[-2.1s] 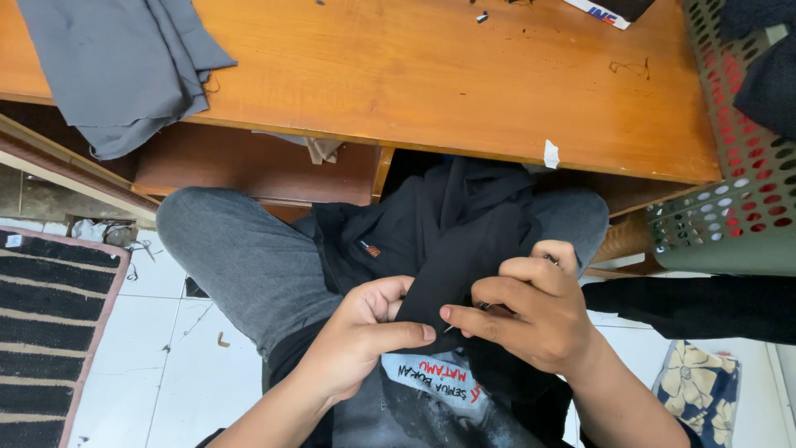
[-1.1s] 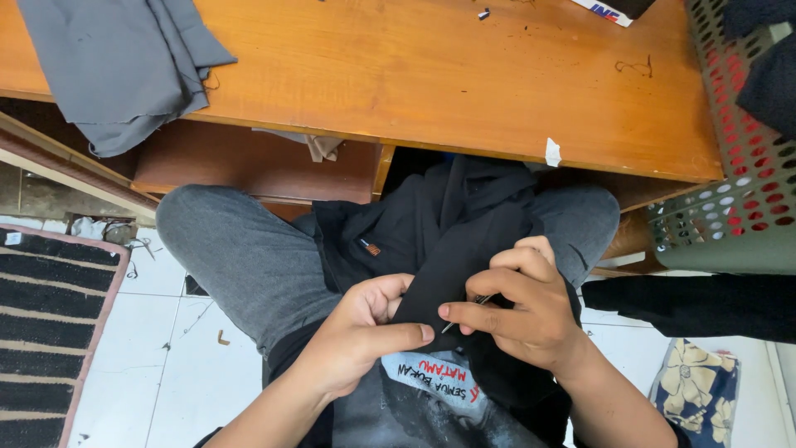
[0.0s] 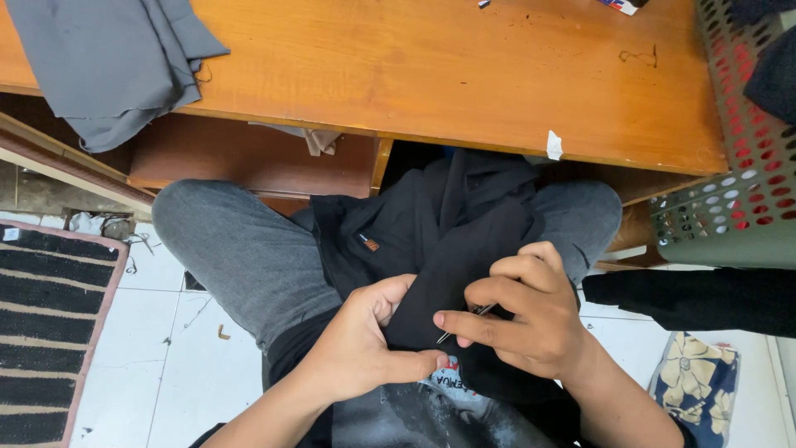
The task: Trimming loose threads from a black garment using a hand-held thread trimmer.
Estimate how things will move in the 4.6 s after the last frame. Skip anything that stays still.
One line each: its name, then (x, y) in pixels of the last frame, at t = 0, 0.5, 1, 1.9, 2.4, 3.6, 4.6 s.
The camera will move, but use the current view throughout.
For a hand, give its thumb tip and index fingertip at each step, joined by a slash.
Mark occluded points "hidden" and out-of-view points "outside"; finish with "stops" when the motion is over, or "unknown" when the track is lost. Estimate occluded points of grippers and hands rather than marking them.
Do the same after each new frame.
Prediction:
metal thread snips: (476, 315) (477, 315) (476, 311) (493, 388) (500, 339) (483, 371) (547, 350)
left hand: (452, 359)/(451, 324) (453, 360)/(446, 329) (449, 354)/(453, 325) (449, 350)/(445, 316) (451, 343)/(453, 306) (441, 314)/(453, 316) (439, 310)/(452, 298)
right hand: (455, 310)/(439, 319) (454, 309)/(439, 318) (454, 308)/(441, 320) (457, 346)/(457, 341) (457, 320)/(460, 338) (468, 320)/(459, 329) (511, 325)/(503, 318)

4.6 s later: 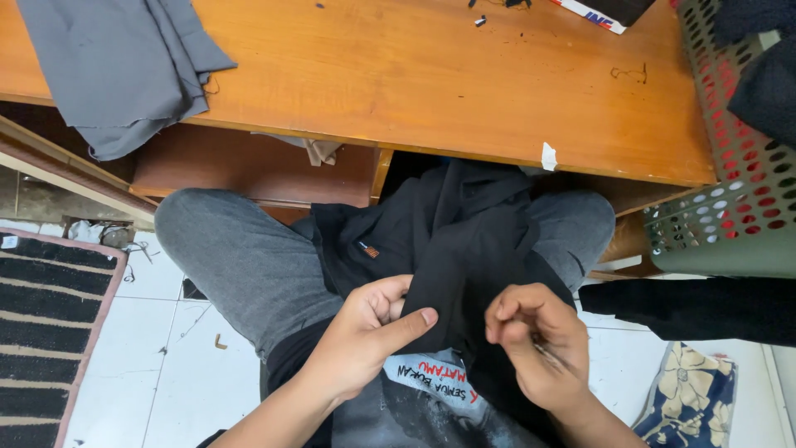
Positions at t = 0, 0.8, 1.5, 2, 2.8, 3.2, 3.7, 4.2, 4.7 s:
black garment: (454, 253) (462, 250) (486, 254) (485, 254) (483, 254) (483, 254) (480, 254) stops
metal thread snips: (542, 350) (491, 357) (477, 345) (475, 339) (477, 340) (538, 350) (514, 336) (519, 344) (515, 330)
left hand: (439, 312)/(452, 300) (450, 317)/(454, 291) (458, 321)/(456, 292) (457, 320)/(456, 291) (457, 321)/(455, 295) (452, 316)/(450, 289) (460, 322)/(460, 295) (458, 322)/(456, 296) (426, 283)/(423, 255)
right hand: (508, 325)/(500, 320) (479, 356)/(468, 376) (474, 355)/(484, 383) (472, 349)/(484, 380) (476, 349)/(481, 383) (504, 377)/(514, 355) (476, 328)/(481, 318) (496, 334)/(491, 340) (452, 386)/(499, 341)

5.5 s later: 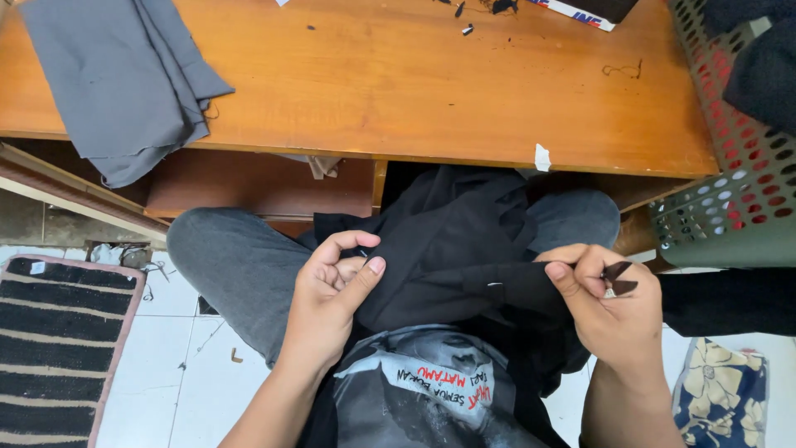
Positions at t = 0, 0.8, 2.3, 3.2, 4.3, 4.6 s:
metal thread snips: (614, 281) (528, 248) (510, 313) (471, 306) (508, 281) (506, 310)
left hand: (380, 262)/(377, 245) (429, 299)/(447, 271) (454, 325)/(443, 311) (455, 319)/(454, 308) (458, 326)/(456, 306) (451, 329)/(448, 294)
right hand: (553, 265)/(600, 300) (478, 264)/(521, 276) (459, 313)/(512, 321) (484, 276)/(504, 309) (521, 256)/(507, 302) (502, 330)/(500, 313)

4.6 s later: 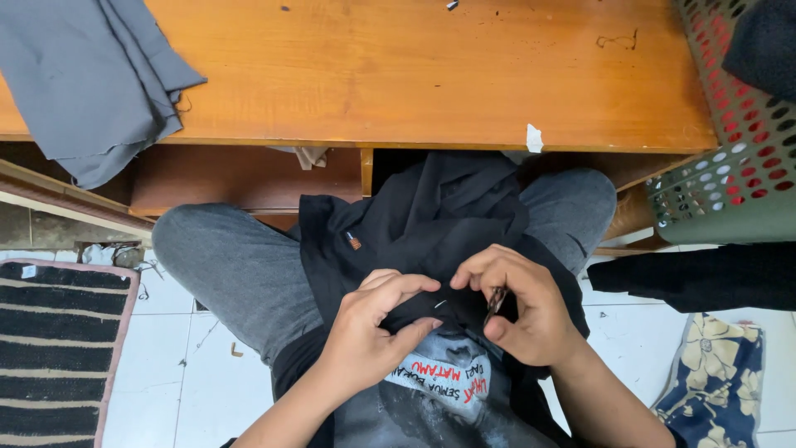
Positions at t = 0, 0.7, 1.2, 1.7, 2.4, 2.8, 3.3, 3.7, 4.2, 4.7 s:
metal thread snips: (495, 304) (540, 301) (486, 333) (528, 321) (476, 316) (456, 315) (459, 318) (469, 310) (476, 309) (465, 334)
left hand: (440, 322)/(436, 287) (439, 322)/(438, 290) (454, 343)/(441, 292) (435, 318)/(436, 302) (427, 309)/(423, 307) (426, 310)/(418, 303) (425, 308)/(418, 304) (421, 304)/(414, 300) (423, 306)/(416, 302) (433, 319)/(419, 297)
right hand: (489, 327)/(490, 306) (481, 291)/(525, 310) (459, 306)/(478, 326) (472, 315)/(523, 327) (489, 296)/(491, 315) (466, 285)/(493, 314) (469, 285)/(497, 322) (481, 280)/(504, 321) (488, 281)/(508, 321) (467, 345)/(478, 359)

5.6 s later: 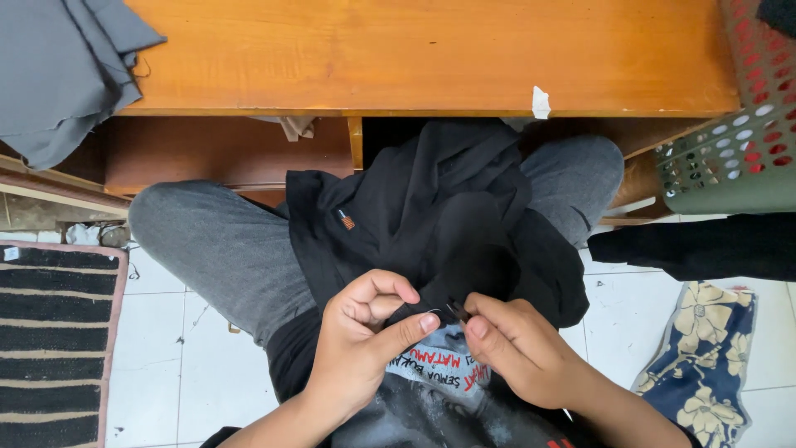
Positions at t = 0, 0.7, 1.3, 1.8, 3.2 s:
metal thread snips: (461, 315) (463, 318) (631, 216) (575, 212) (499, 276)
left hand: (434, 319)/(414, 306) (437, 320)/(416, 322) (392, 268)/(384, 251) (384, 257)/(377, 253) (395, 280)/(388, 280)
right hand: (466, 322)/(485, 349) (473, 323)/(491, 348) (567, 211)/(618, 227) (584, 193)/(625, 158) (458, 265)/(477, 263)

